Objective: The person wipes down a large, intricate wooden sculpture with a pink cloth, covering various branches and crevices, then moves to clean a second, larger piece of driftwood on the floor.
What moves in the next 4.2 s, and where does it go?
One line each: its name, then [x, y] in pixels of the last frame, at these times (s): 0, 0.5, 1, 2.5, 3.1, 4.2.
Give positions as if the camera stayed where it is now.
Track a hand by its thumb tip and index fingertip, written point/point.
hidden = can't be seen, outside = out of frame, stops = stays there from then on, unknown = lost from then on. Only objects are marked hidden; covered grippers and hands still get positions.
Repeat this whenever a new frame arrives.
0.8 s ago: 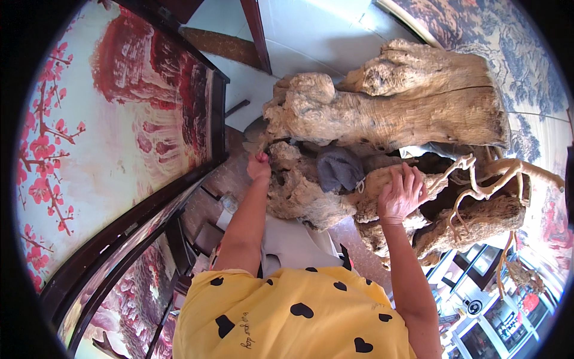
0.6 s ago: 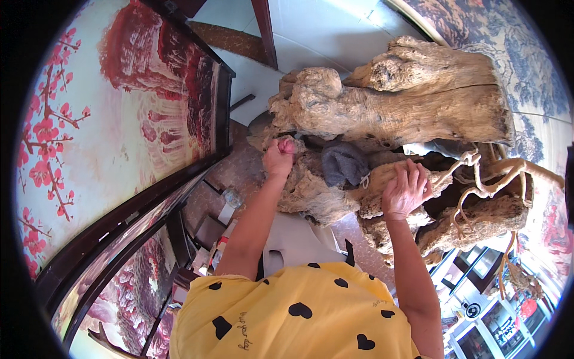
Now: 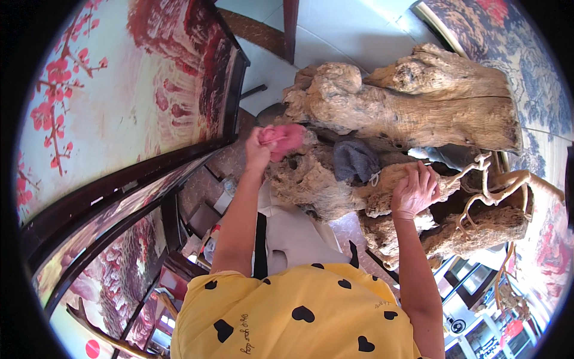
pink cloth: [283, 140] [301, 196] [300, 160] [411, 182] [355, 220] [410, 221]
left hand: [274, 140]/[270, 133] [298, 194]/[297, 188] [296, 172]/[296, 159] [302, 194]/[300, 161] [306, 185]/[309, 152] [412, 170]/[417, 144]
right hand: [407, 177]/[408, 167] [409, 172]/[408, 164] [410, 170]/[407, 163] [401, 201]/[410, 189] [332, 225]/[333, 222] [387, 226]/[396, 223]

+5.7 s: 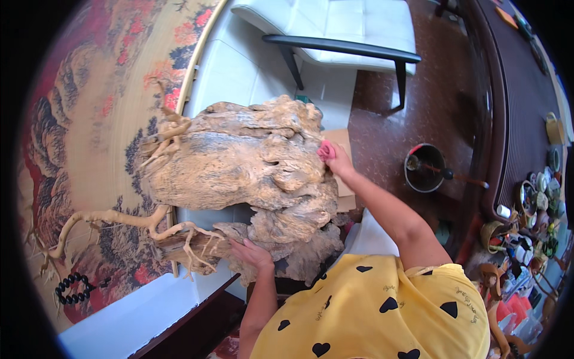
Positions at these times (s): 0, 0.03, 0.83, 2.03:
pink cloth: [326, 151] [327, 150] [180, 203] [242, 109]
left hand: [245, 238]/[230, 238] [246, 239]/[231, 240] [257, 234]/[238, 237] [254, 239]/[237, 241]
right hand: [328, 152]/[324, 141] [325, 157]/[321, 147] [200, 215]/[192, 213] [243, 114]/[233, 109]

